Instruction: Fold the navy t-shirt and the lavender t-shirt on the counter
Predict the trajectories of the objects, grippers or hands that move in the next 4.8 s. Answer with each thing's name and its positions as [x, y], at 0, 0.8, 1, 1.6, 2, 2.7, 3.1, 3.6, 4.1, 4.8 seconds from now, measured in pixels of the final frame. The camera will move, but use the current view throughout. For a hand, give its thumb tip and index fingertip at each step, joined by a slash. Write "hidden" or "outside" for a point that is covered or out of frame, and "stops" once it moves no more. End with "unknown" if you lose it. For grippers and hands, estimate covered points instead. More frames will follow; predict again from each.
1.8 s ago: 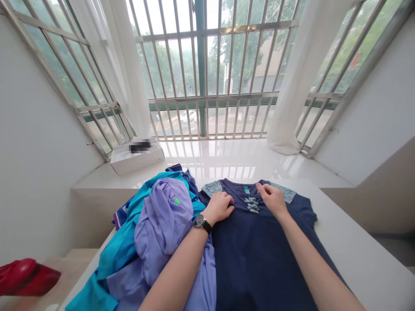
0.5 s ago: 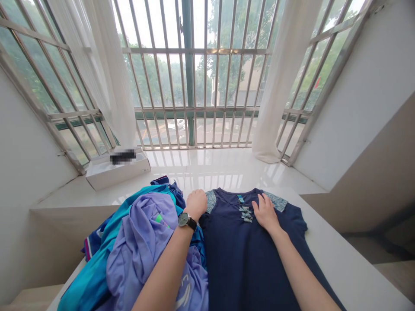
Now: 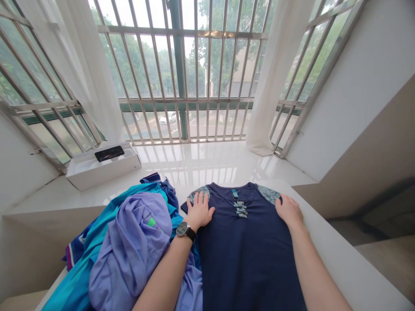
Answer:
right hand: [279, 199]/[280, 196] [283, 203]/[286, 208] [289, 198]/[292, 208] [289, 209]/[300, 218] [262, 207]/[261, 195] [232, 198]/[230, 195] [232, 199]/[230, 195] [230, 201]/[228, 198] [230, 205]/[233, 192] [230, 203]/[232, 192]

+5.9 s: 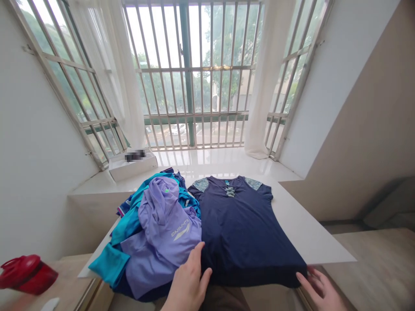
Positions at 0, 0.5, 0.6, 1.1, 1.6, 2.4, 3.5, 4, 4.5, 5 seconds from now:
navy t-shirt: [241, 232] [246, 242] [247, 243] [242, 221] [239, 212] [241, 215] [241, 215] [241, 215] [241, 211] [240, 214]
left hand: [206, 269]/[204, 245] outside/[223, 271] outside/[234, 296] [203, 244]/[212, 223] [201, 202]/[207, 201] [206, 191]/[203, 194] [204, 186]/[202, 189] [203, 188]/[201, 190] [208, 188]/[210, 190] [196, 182]/[197, 182]

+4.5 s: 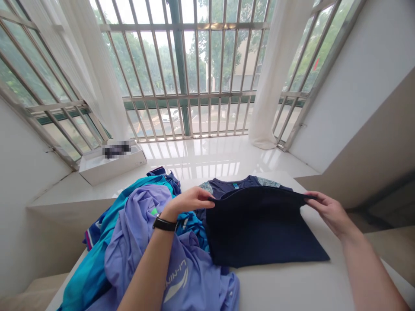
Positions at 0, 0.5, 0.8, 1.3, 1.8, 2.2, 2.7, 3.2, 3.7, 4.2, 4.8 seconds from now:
navy t-shirt: [256, 225] [254, 229] [254, 228] [256, 221] [259, 216] stops
left hand: [215, 206]/[216, 206] [195, 191]/[196, 190] [191, 197]/[190, 194] [196, 197]/[191, 196] [197, 194]/[193, 194] [195, 189]/[192, 190] [195, 188]/[192, 190] [196, 184]/[195, 187] stops
right hand: [305, 200]/[304, 196] [323, 221]/[318, 219] [226, 208]/[222, 203] [213, 202]/[213, 188] [208, 207]/[204, 203] [205, 213]/[199, 204] [205, 214]/[201, 211] [214, 195]/[212, 199] [207, 208]/[203, 203] [205, 212]/[200, 213] [206, 213]/[200, 211]

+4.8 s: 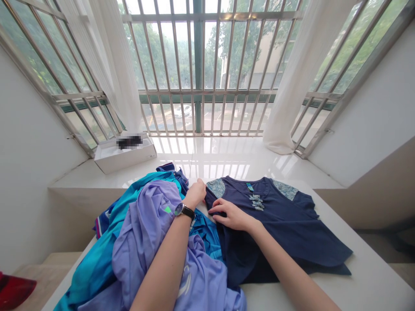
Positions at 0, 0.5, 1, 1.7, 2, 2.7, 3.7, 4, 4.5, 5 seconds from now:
navy t-shirt: [268, 226] [271, 228] [270, 228] [268, 228] [265, 230] [271, 227] [272, 227] [275, 228] [271, 226] [248, 219]
left hand: [205, 185]/[204, 186] [222, 190]/[226, 183] [223, 191]/[222, 185] [206, 195]/[212, 182] [207, 191]/[212, 185] [241, 250]/[245, 235] [236, 264]/[243, 249] [235, 254]/[243, 243] [250, 232]/[243, 204] [229, 236]/[214, 194]
right hand: [214, 217]/[208, 214] [230, 191]/[231, 188] [225, 200]/[224, 188] [253, 207]/[248, 199] [289, 218]/[290, 208] [300, 225]/[307, 216] [346, 259]/[341, 252] [352, 269]/[340, 253] [297, 227]/[302, 213] [257, 205]/[264, 193]

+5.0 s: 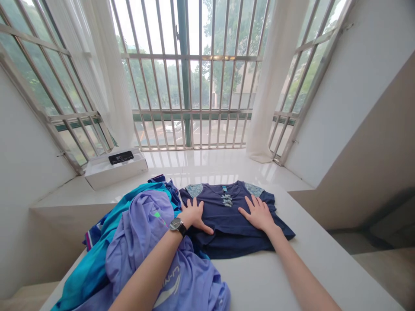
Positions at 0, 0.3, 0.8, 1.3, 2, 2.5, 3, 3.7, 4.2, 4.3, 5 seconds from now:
lavender t-shirt: [148, 244] [148, 244] [144, 259] [134, 264] [132, 249] stops
left hand: [214, 236]/[202, 201] [215, 234]/[202, 201] [204, 245]/[188, 243] [197, 275]/[184, 261] [194, 256]/[198, 242] [197, 234]/[197, 224] [189, 224]/[197, 226] [201, 234]/[204, 234] [197, 228]/[203, 229] [197, 236]/[204, 232] [202, 208]/[200, 207]

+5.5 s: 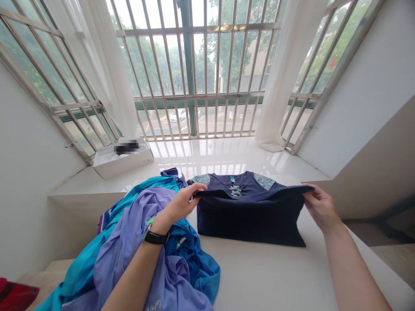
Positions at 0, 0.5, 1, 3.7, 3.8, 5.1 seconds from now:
navy t-shirt: [245, 210] [245, 208] [244, 209] [270, 292] [270, 281] [264, 286]
left hand: [198, 197]/[207, 189] [196, 202]/[202, 202] [199, 195]/[198, 195] outside [195, 255]/[200, 252] [181, 262]/[185, 249]
right hand: [302, 189]/[301, 186] [298, 193]/[299, 186] [296, 192]/[293, 192] unknown

